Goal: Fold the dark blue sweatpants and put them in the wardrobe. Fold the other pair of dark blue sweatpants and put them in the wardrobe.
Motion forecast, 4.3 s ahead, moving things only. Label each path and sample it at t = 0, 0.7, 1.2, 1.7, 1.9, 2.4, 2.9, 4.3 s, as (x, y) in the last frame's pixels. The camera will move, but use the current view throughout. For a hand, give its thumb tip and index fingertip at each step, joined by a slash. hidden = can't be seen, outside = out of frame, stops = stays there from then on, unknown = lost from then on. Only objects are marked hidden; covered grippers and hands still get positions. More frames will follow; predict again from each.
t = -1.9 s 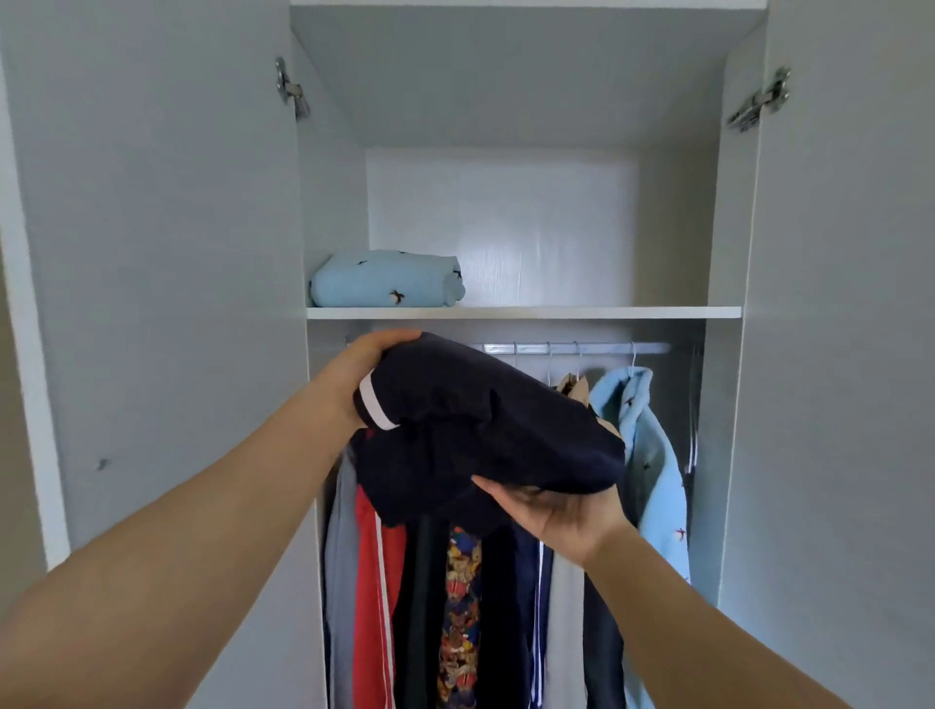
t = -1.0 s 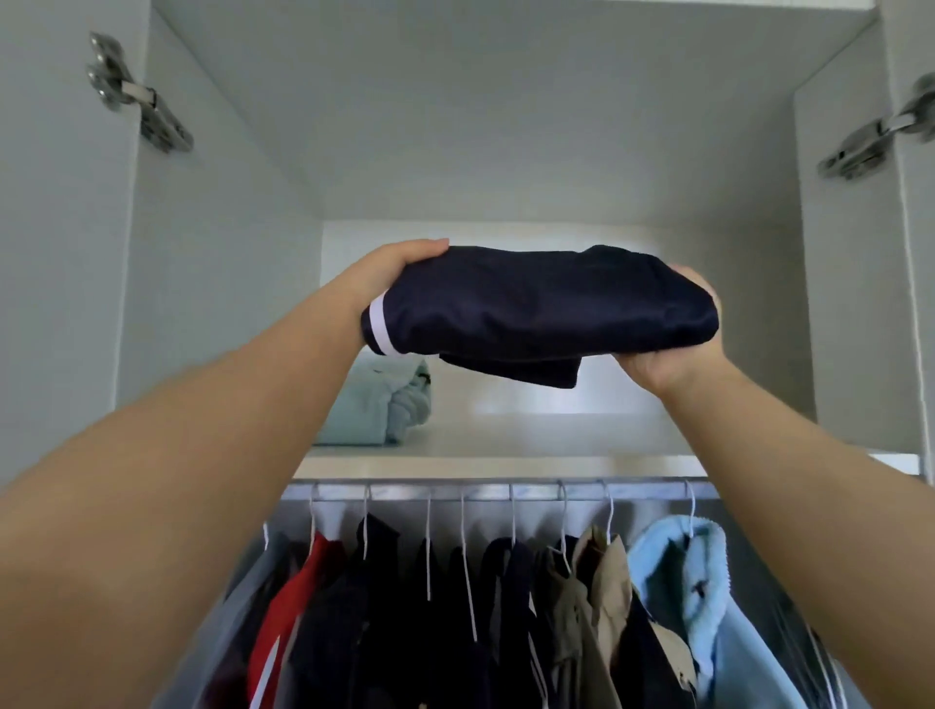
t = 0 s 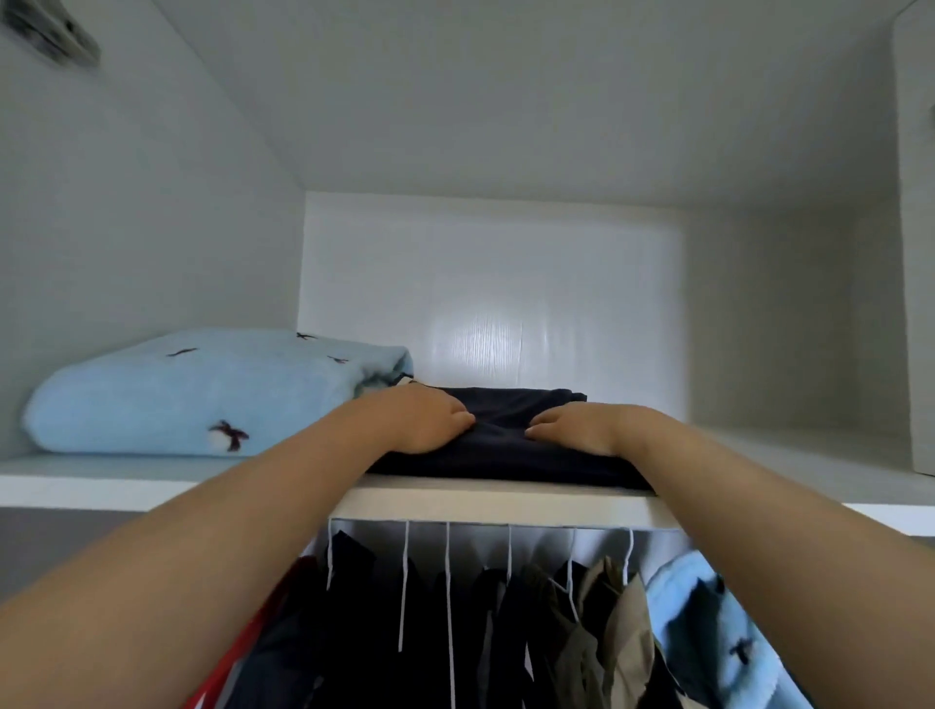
left hand: (473, 407)/(465, 428) (459, 409)/(413, 403) (431, 401)/(408, 403) (437, 401)/(444, 386) (484, 454)/(489, 416) outside unknown
right hand: (524, 427)/(522, 438) (514, 424)/(532, 448) (508, 425)/(517, 434) (545, 426)/(547, 443) (555, 473)/(544, 477) unknown

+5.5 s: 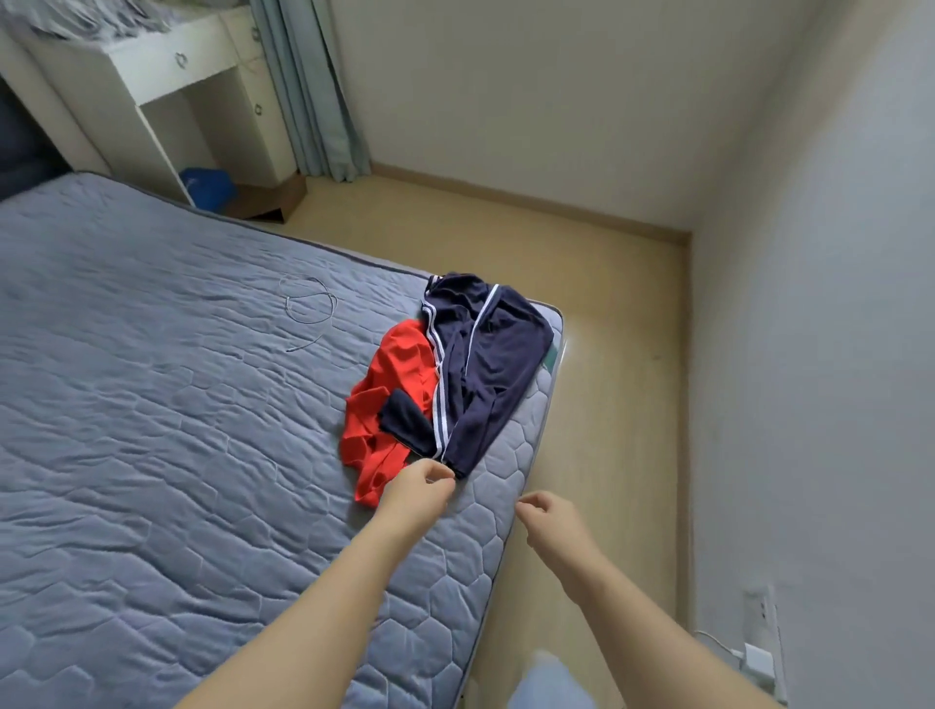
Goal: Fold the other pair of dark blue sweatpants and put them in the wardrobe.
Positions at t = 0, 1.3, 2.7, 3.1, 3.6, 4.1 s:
dark blue sweatpants with white stripes: (476, 365) (476, 365) (427, 445) (433, 448) (446, 427) (459, 429)
left hand: (446, 485)/(457, 478) (469, 413)/(444, 388) (338, 591)/(333, 571) (405, 462)/(402, 459) (431, 363)/(424, 359) (444, 348)/(433, 354)
right hand: (516, 504)/(506, 506) (516, 380)/(505, 367) (417, 529)/(410, 534) (451, 470)/(444, 466) (484, 366)/(481, 360) (484, 338)/(487, 339)

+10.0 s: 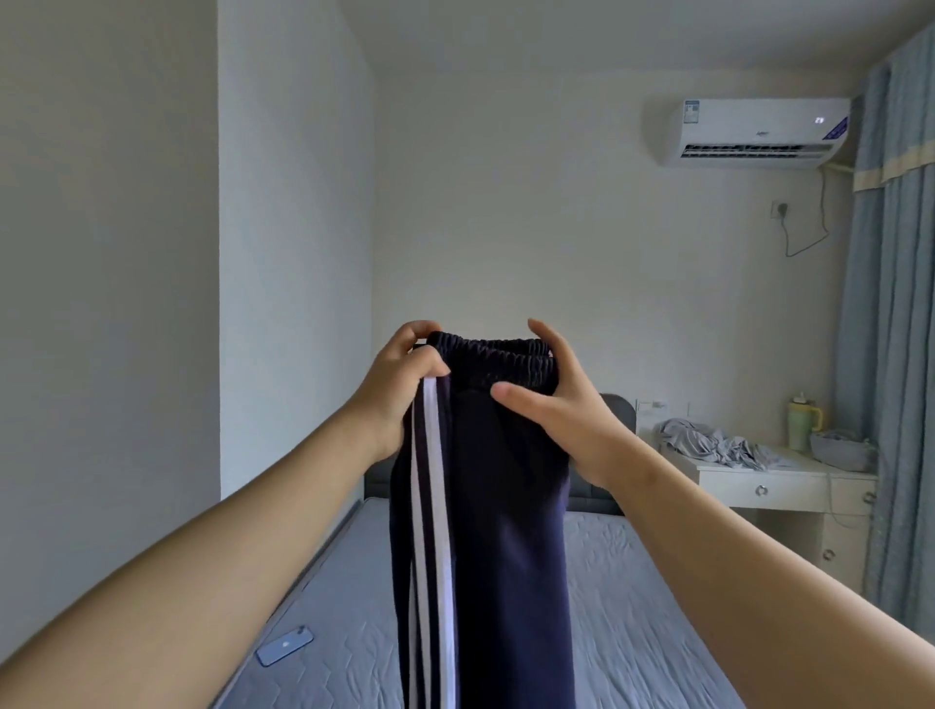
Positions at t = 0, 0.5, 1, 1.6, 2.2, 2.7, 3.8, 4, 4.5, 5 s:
dark blue sweatpants with white stripes: (486, 541) (483, 551) (450, 551) (417, 566) (390, 436) outside outside outside outside outside
left hand: (447, 363)/(451, 331) (447, 405)/(443, 382) (424, 408)/(419, 369) (374, 457)/(371, 444) (361, 347)/(359, 321) outside outside outside outside outside
right hand: (489, 388)/(521, 315) (499, 345)/(546, 395) (469, 421)/(489, 380) (465, 463)/(479, 469) (451, 351)/(451, 347) outside outside outside outside outside

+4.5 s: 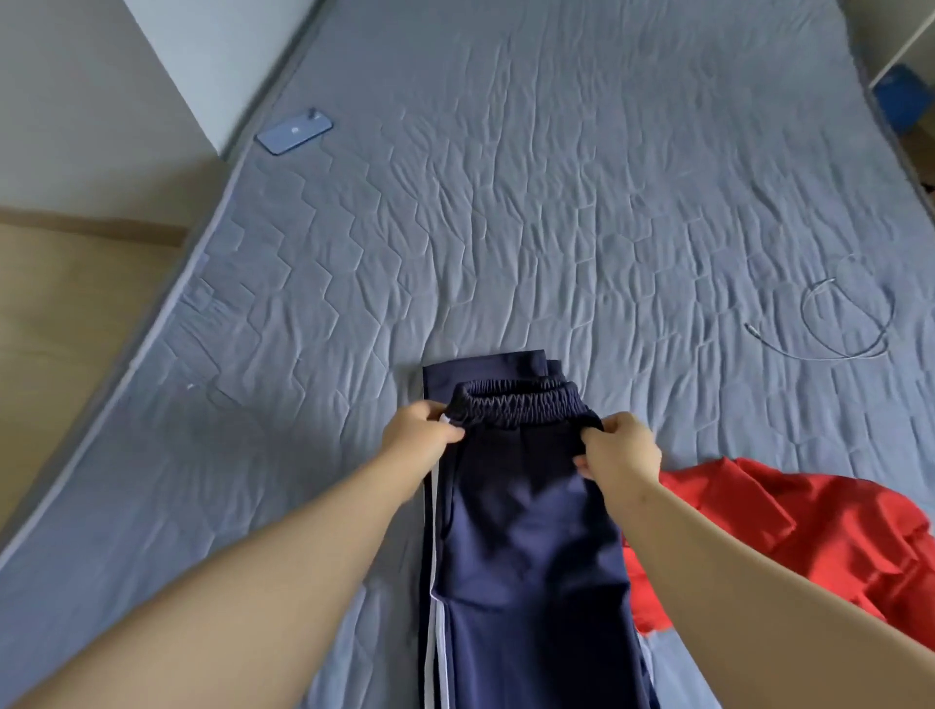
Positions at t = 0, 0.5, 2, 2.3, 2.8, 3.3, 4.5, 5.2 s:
dark blue sweatpants with white stripes: (529, 548) (518, 546) (514, 673) (531, 616) (525, 565) (506, 560) outside hidden
left hand: (463, 428)/(454, 405) (488, 519)/(496, 462) outside (458, 554)/(456, 558) (498, 570)/(500, 507) (480, 564)/(466, 496) (226, 696)/(208, 561) unknown
right hand: (588, 436)/(586, 434) (533, 516)/(526, 460) outside (606, 557)/(613, 568) (550, 531)/(559, 478) (525, 538)/(548, 483) (454, 569)/(424, 449) unknown

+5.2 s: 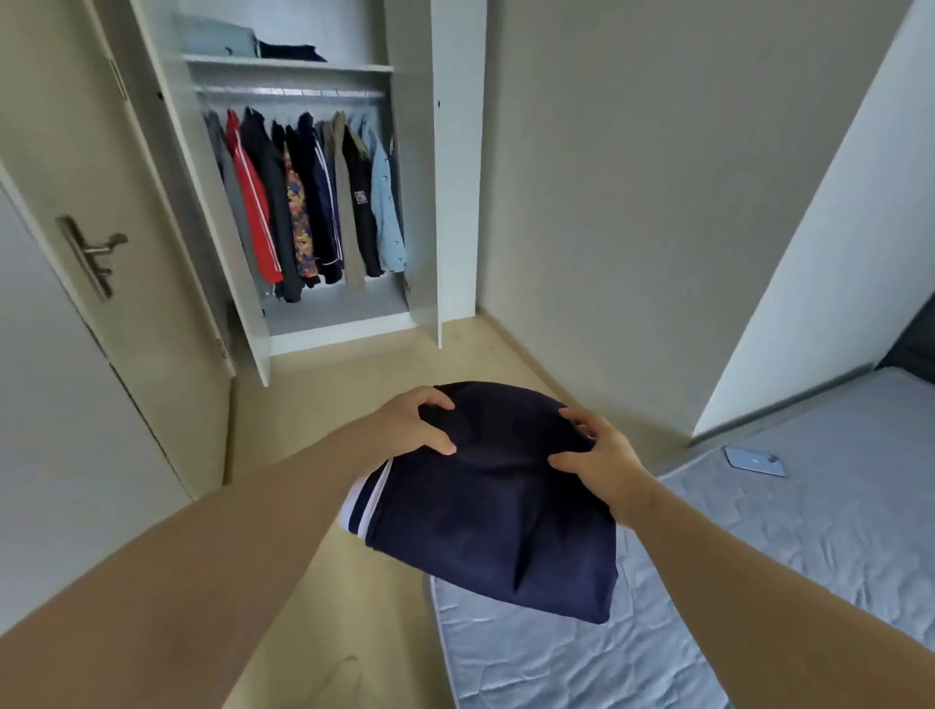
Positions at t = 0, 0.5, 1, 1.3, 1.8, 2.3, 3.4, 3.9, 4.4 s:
dark blue sweatpants with white stripes: (494, 494) (306, 332) (305, 260) (304, 203) (301, 154) (292, 117) (290, 33) (278, 16) (281, 38)
left hand: (453, 447)/(459, 406) (268, 297)/(265, 269) (271, 232)/(269, 214) (267, 183)/(264, 170) (271, 128)/(268, 117) (267, 93)/(264, 84) (264, 12)/(261, 5) outside (258, 29)/(260, 29)
right hand: (549, 457)/(554, 409) (350, 295)/(352, 262) (340, 234)/(341, 217) (345, 172)/(339, 184) (328, 139)/(329, 146) (318, 107)/(317, 105) (311, 27)/(310, 17) (296, 5)/outside (300, 35)/(299, 36)

